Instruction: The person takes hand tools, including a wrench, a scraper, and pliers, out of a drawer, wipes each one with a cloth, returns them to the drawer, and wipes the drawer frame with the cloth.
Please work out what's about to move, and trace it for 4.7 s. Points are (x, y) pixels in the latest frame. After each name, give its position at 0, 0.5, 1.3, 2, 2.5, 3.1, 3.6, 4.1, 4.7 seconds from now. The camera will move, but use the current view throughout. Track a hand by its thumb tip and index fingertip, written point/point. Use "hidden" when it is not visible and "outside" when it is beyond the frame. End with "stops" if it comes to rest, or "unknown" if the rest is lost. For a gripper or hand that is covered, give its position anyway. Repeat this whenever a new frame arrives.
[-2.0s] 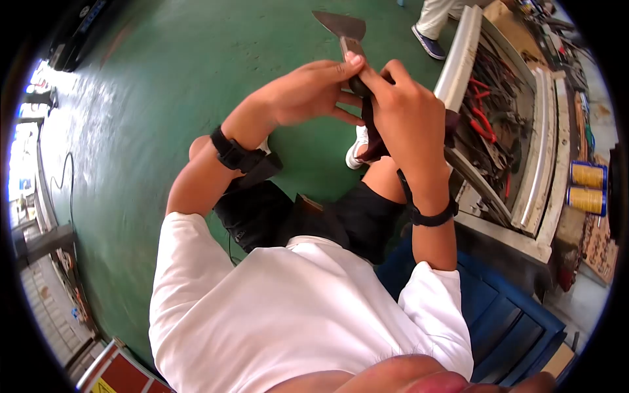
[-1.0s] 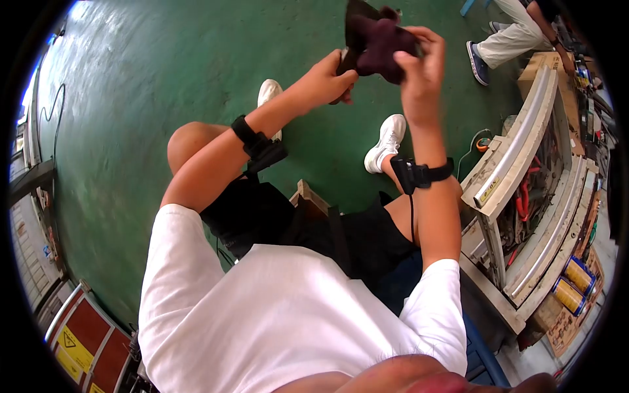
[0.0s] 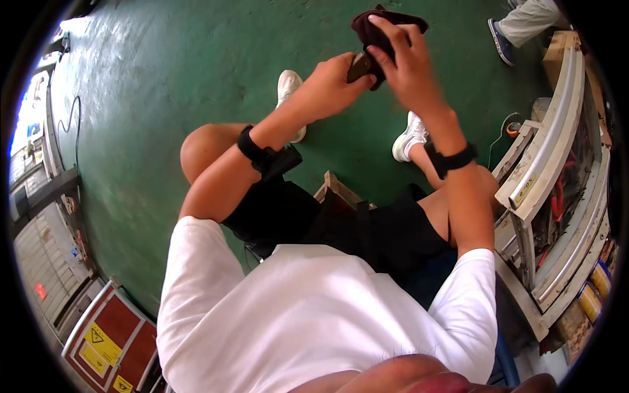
metal scraper with brown handle: (362, 65) (376, 56) (387, 40) (395, 21) (389, 17) (370, 23) (367, 19) (361, 14) (380, 12)
maroon cloth: (385, 31) (399, 70) (398, 74) (409, 71) (395, 76) (379, 96) (373, 108) (416, 69) (401, 42)
left hand: (374, 79)/(357, 79) (377, 85)/(359, 87) (378, 71)/(371, 58) (387, 64)/(372, 38) (375, 49)/(365, 22) (375, 48)/(363, 35) (374, 40)/(362, 30) (361, 29)/(363, 24) (367, 34)/(379, 52)
right hand: (370, 54)/(374, 23) (399, 73)/(392, 45) (395, 54)/(408, 33) (428, 44)/(414, 29) (409, 52)/(408, 36) (376, 56)/(373, 54) (368, 77)/(364, 67) (448, 34)/(454, 37) (397, 48)/(389, 24)

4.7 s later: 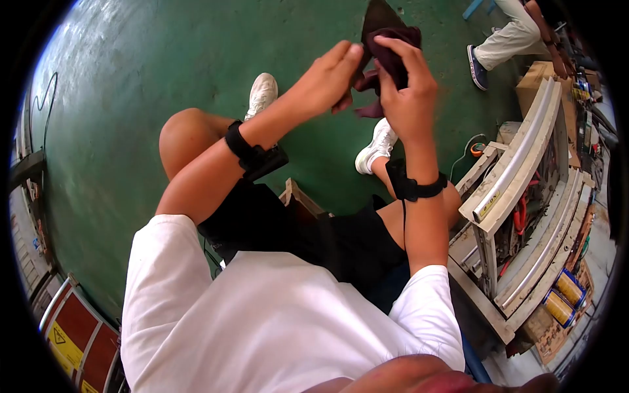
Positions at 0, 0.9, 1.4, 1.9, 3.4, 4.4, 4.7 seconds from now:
metal scraper with brown handle: (374, 28) (336, 33) (343, 29) (342, 12) (386, 21) (389, 56) (389, 60)
maroon cloth: (389, 59) (406, 73) (356, 101) (353, 127) (383, 62) (382, 101) (379, 104)
left hand: (358, 47)/(364, 66) (334, 25)/(343, 28) (340, 24)/(347, 19) (337, 20)/(361, 12) (356, 79)/(353, 79) (351, 79)/(347, 65) (338, 74)/(346, 56)
right hand: (384, 65)/(382, 41) (428, 61)/(465, 56) (365, 78)/(388, 49) (364, 83)/(365, 71) (378, 69)/(398, 55) (422, 63)/(427, 45) (433, 64)/(417, 46)

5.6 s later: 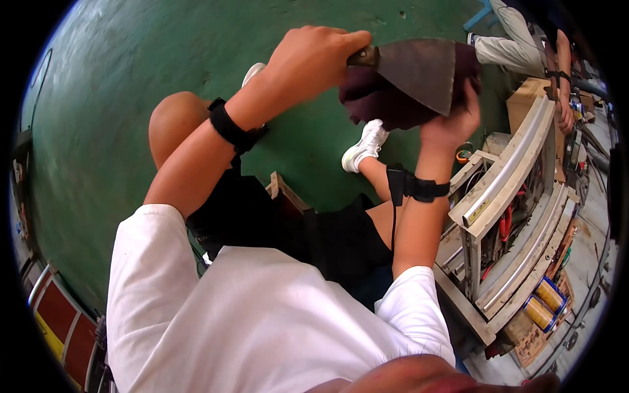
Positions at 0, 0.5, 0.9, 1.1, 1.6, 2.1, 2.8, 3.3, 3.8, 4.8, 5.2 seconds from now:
metal scraper with brown handle: (398, 65) (349, 57) (365, 66) (349, 53) (443, 83) (531, 178) (540, 166) (534, 164) (534, 164) (534, 164) hidden
maroon cloth: (393, 100) (380, 61) (378, 114) (404, 115) (355, 136) (420, 150) (399, 157) (392, 153) (400, 158) (391, 102) (395, 129)
green-handled hose clamp pliers: hidden hidden hidden hidden (517, 215) (517, 215) (517, 215) (519, 218) (521, 220) (588, 166) (474, 26)
left hand: (337, 59)/(350, 47) (341, 64)/(330, 52) (343, 68)/(333, 57) (334, 59)/(319, 47) (458, 123)/(466, 101) (541, 213)/(548, 194) (551, 187)/(551, 182) (516, 224)/(521, 207) (524, 211)/(529, 201) (579, 123)/(572, 101) (431, 44)/(420, 35)
right hand: (469, 82)/(467, 62) (374, 72)/(380, 53) (414, 75)/(415, 66) (412, 84)/(410, 77) (370, 101)/(368, 100) (401, 120)/(397, 117) (388, 133)/(383, 133) (377, 128)/(374, 129) (379, 136)/(379, 136) (396, 105)/(405, 96) (405, 93)/(436, 75)

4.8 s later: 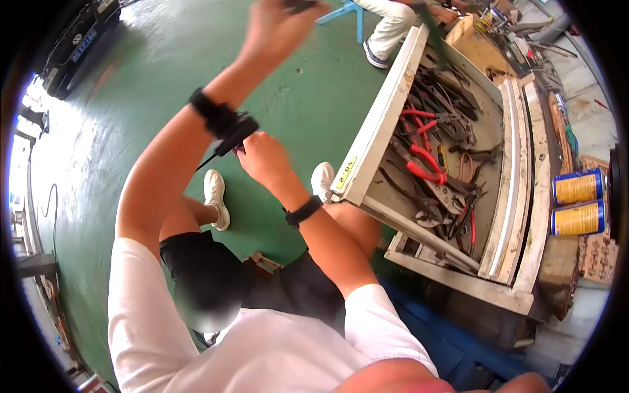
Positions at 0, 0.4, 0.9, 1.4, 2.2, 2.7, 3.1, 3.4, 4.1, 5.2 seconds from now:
maroon cloth: (239, 148) (254, 164) (246, 156) (242, 154) (217, 160) (238, 136) (224, 109) (215, 164) (214, 154) (202, 138)
green-handled hose clamp pliers: (418, 12) (232, 62) (201, 75) (232, 85) (218, 98) (203, 111) (210, 111) (205, 112) (212, 110) (192, 113)
left hand: (320, 8)/(305, 7) (209, 101)/(205, 102) (188, 111)/(183, 110) (202, 117)/(195, 115) (229, 122)/(215, 118) (207, 118)/(214, 114) (199, 122)/(216, 130) (193, 116)/(206, 133) (205, 135)/(205, 145) (173, 100)/(193, 105)
right hand: (243, 148)/(247, 138) (245, 135)/(257, 108) (245, 123)/(269, 94) (234, 135)/(246, 126) (207, 150)/(220, 131) (243, 117)/(252, 101) (224, 102)/(237, 86) (208, 118)/(219, 102) (206, 127)/(212, 114) (205, 137)/(202, 118)

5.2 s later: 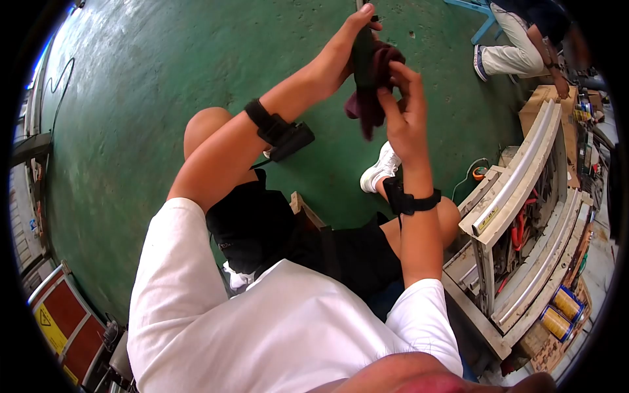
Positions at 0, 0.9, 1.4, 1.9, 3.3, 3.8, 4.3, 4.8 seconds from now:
maroon cloth: (375, 86) (399, 124) (443, 107) (398, 90) (405, 109) (386, 113) (400, 103) (399, 113)
green-handled hose clamp pliers: (363, 39) (416, 26) (392, 26) (411, 41) (433, 31) (406, 33) (417, 37) (419, 49)
left hand: (368, 13)/(379, 35) (361, 40)/(349, 33) (358, 37)/(345, 33) (377, 58)/(372, 43) (372, 42)/(358, 25) (369, 45)/(358, 43) (377, 49)/(363, 43) (389, 51)/(389, 51)
right hand: (382, 89)/(389, 63) (439, 89)/(421, 81) (476, 90)/(468, 74) (408, 75)/(438, 63) (443, 81)/(432, 64) (404, 78)/(397, 75) (401, 83)/(414, 65) (437, 73)/(417, 78)

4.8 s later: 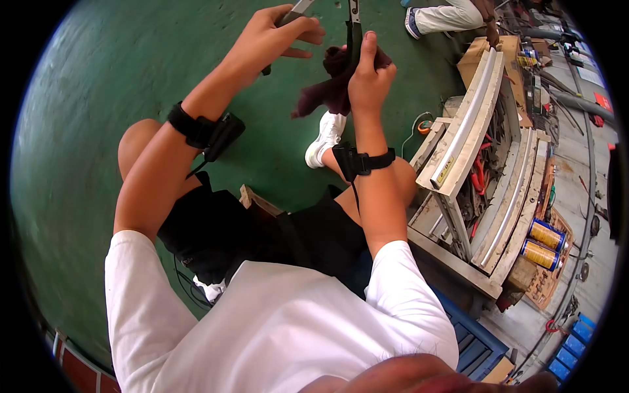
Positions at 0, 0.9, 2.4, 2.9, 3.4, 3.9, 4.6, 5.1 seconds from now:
maroon cloth: (332, 83) (300, 84) (303, 84) (327, 69) (321, 68) (294, 62) (301, 62) (308, 81)
green-handled hose clamp pliers: (346, 14) (289, 19) (305, 22) (309, 19) (298, 17) (268, 17) (284, 9) (296, 14)
left hand: (314, 21)/(314, 22) outside/(300, 8) (324, 29)/(295, 40) (281, 1)/(289, 7) outside/(290, 9) outside/(281, 22) outside/(289, 13) outside
right hand: (369, 35)/(348, 44) (295, 71)/(308, 54) (300, 67)/(317, 27) (336, 50)/(348, 27) (311, 69)/(331, 29) (285, 89)/(300, 19) (292, 61)/(312, 22) (380, 38)/(314, 27)

